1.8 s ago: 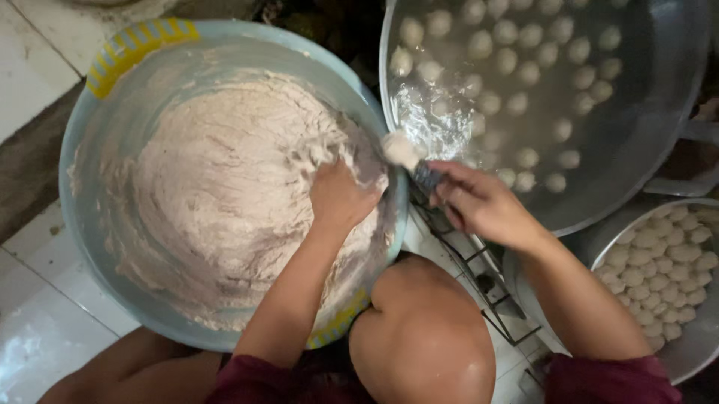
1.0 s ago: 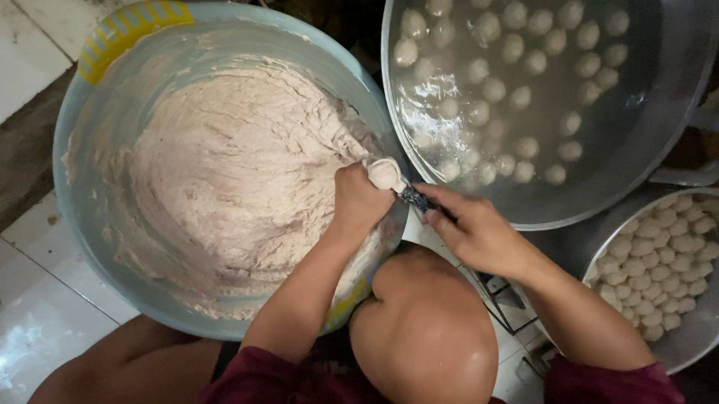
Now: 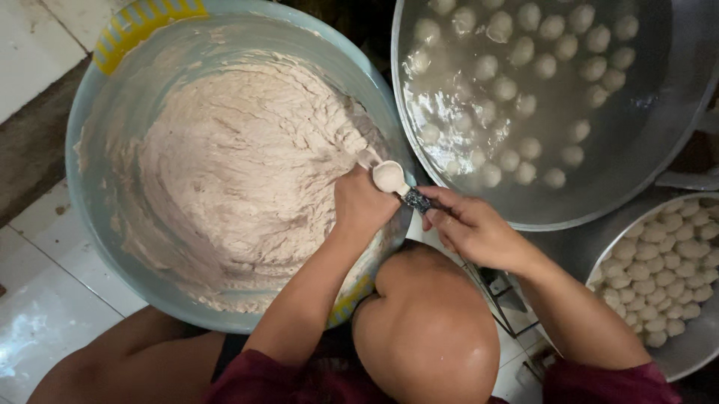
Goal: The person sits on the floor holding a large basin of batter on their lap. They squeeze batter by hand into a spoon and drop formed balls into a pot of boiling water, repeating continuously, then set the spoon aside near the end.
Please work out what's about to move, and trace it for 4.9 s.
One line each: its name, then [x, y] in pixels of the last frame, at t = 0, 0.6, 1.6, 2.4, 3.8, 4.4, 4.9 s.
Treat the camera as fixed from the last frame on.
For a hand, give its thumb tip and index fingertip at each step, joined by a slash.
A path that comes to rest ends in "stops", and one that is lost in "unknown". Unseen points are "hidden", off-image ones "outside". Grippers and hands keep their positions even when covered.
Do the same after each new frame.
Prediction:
white spoon with dark handle: [409, 194] [473, 94] [466, 126] [454, 146] [439, 168] [461, 134] [435, 180]
left hand: [401, 181]/[376, 172] [395, 171]/[383, 172] [397, 168]/[388, 168] [392, 165]/[375, 167] [398, 163]/[383, 174] [391, 169]/[379, 170] [405, 173]/[390, 179]
right hand: [431, 216]/[416, 190] [481, 130]/[497, 102] [484, 155]/[483, 121] [470, 175]/[463, 141] [465, 192]/[459, 165] [476, 164]/[471, 142] [459, 206]/[454, 181]

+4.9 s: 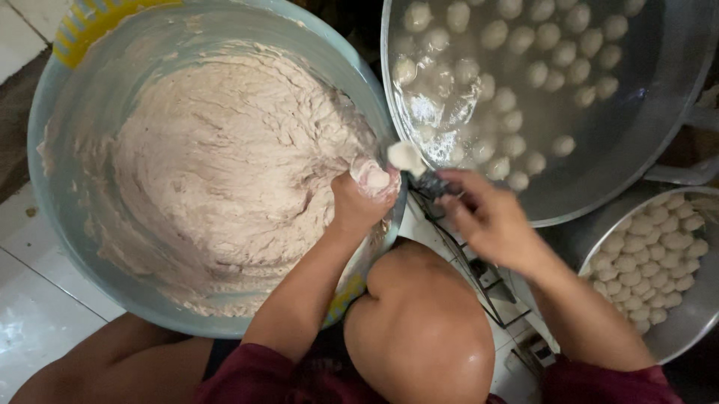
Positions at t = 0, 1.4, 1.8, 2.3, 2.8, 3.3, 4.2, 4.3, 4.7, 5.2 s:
white spoon with dark handle: [424, 177] [421, 179] [441, 161] [436, 174] [451, 161] [442, 171] [495, 111] [507, 108] [422, 181] [465, 134]
left hand: [393, 170]/[377, 177] [401, 172]/[384, 165] [378, 164]/[361, 161] [400, 165]/[385, 169] [385, 159]/[364, 161] [397, 162]/[382, 169] [374, 153]/[367, 145] [382, 154]/[374, 151] [408, 170]/[394, 163] [386, 159]/[379, 154]
right hand: [449, 204]/[443, 178] [441, 208]/[435, 176] [465, 190]/[454, 159] [461, 201]/[453, 169] [474, 193]/[460, 160] [466, 200]/[456, 165] [494, 139]/[505, 110] [507, 137]/[520, 106] [445, 205]/[440, 174] [475, 163]/[474, 123]

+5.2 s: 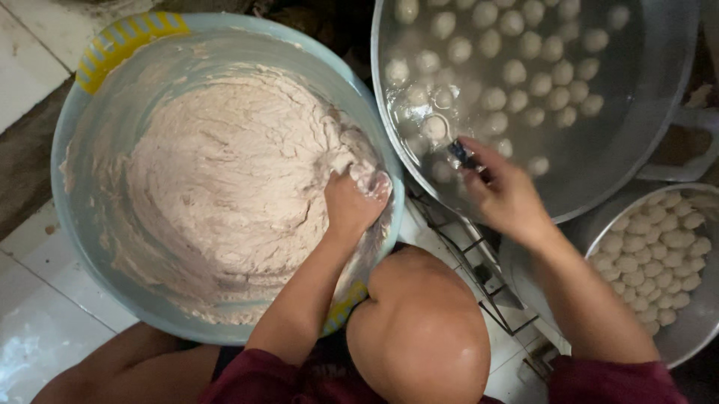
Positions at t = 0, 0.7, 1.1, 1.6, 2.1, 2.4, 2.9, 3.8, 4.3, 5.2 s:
white spoon with dark handle: [453, 146] [409, 198] [468, 138] [412, 198] [467, 154] [467, 164] [414, 200] [459, 170] [415, 200] [417, 202]
left hand: [380, 174]/[373, 169] [393, 185]/[379, 176] [382, 177]/[373, 176] [402, 188]/[394, 182] [383, 179]/[372, 178] [389, 178]/[380, 184] [396, 195]/[373, 171] [392, 172]/[379, 179] [395, 188]/[383, 176] [410, 189]/[393, 184]
right hand: [464, 173]/[461, 135] [431, 220]/[414, 200] [480, 168]/[481, 131] [433, 221]/[424, 191] [475, 181]/[477, 147] [480, 190]/[471, 167] [436, 218]/[422, 203] [481, 195]/[469, 178] [439, 219]/[424, 204] [438, 222]/[424, 197]

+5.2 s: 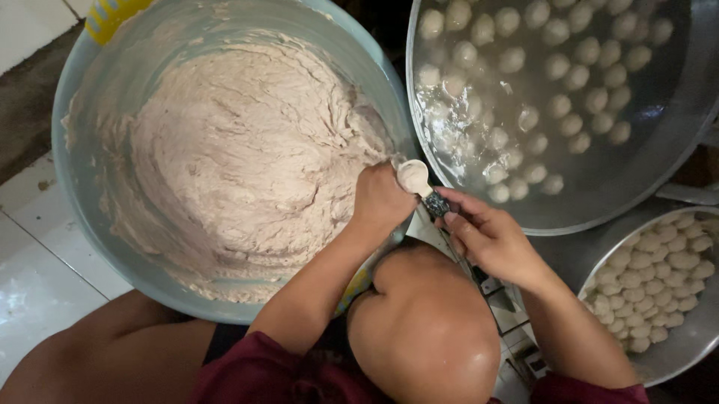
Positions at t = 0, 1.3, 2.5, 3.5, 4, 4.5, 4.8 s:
white spoon with dark handle: [429, 196] [441, 177] [433, 193] [426, 196] [490, 140] [426, 198] [495, 148]
left hand: [421, 182]/[405, 175] [383, 188]/[351, 186] [407, 172]/[397, 170] [410, 179]/[399, 168] [401, 166]/[391, 173] [417, 183]/[407, 172] [396, 169]/[380, 170]
right hand: [449, 219]/[436, 192] [462, 198]/[449, 184] [459, 216]/[446, 200] [451, 217]/[435, 198] [497, 171]/[502, 143] [447, 219]/[430, 199] [502, 180]/[503, 154]

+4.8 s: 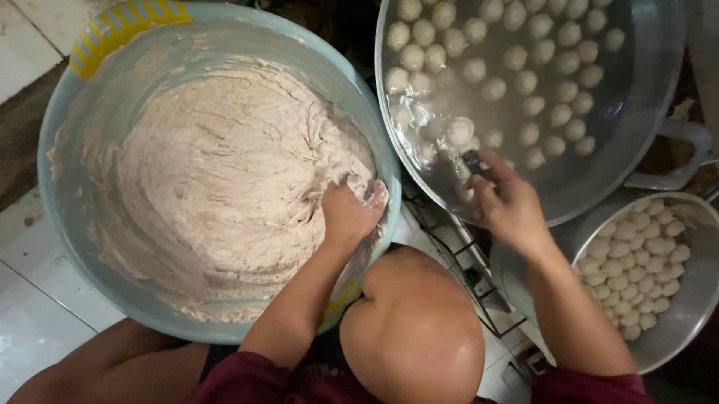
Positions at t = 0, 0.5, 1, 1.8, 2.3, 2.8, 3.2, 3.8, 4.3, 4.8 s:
white spoon with dark handle: [470, 154] [424, 192] [434, 183] [410, 200] [483, 141] [454, 170] [408, 205] [477, 151] [412, 206] [511, 128]
left hand: [378, 181]/[363, 183] [395, 187]/[381, 190] [380, 183]/[368, 178] [397, 190]/[387, 187] [367, 146]/[342, 113] [388, 174]/[376, 176] [396, 193]/[387, 181] [383, 178]/[375, 184] [404, 194]/[386, 182] [383, 175]/[373, 179]
right hand: [479, 183]/[478, 159] [446, 219]/[439, 190] [456, 202]/[444, 180] [429, 221]/[424, 192] [489, 173]/[489, 147] [473, 198]/[467, 170] [428, 228]/[412, 204] [488, 182]/[486, 160] [432, 226]/[416, 208] [515, 157]/[524, 128]

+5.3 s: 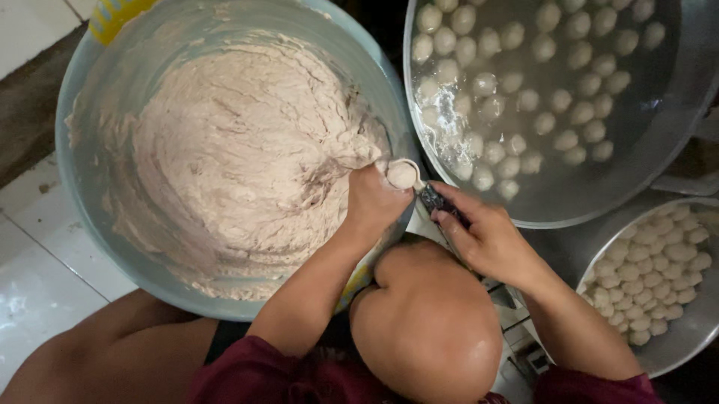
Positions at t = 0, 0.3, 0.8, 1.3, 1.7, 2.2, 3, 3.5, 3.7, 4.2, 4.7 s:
white spoon with dark handle: [424, 190] [421, 178] [514, 68] [434, 174] [423, 180] [488, 123] [465, 121] [447, 160] [426, 175] [475, 144] [429, 181]
left hand: [408, 177]/[400, 173] [316, 163]/[299, 161] [370, 172]/[362, 178] [412, 165]/[396, 167] [401, 163]/[388, 154] [402, 152]/[387, 162] [381, 164]/[361, 144] [404, 159]/[387, 162] [408, 170]/[398, 159] [391, 163]/[374, 158] [411, 174]/[398, 167]
right hand: [444, 214]/[435, 182] [447, 195]/[428, 177] [514, 108]/[532, 75] [466, 199]/[460, 178] [450, 206]/[438, 181] [493, 162]/[492, 134] [477, 156]/[479, 121] [471, 186]/[466, 169] [446, 201]/[443, 172] [486, 176]/[486, 144] [451, 210]/[449, 177]

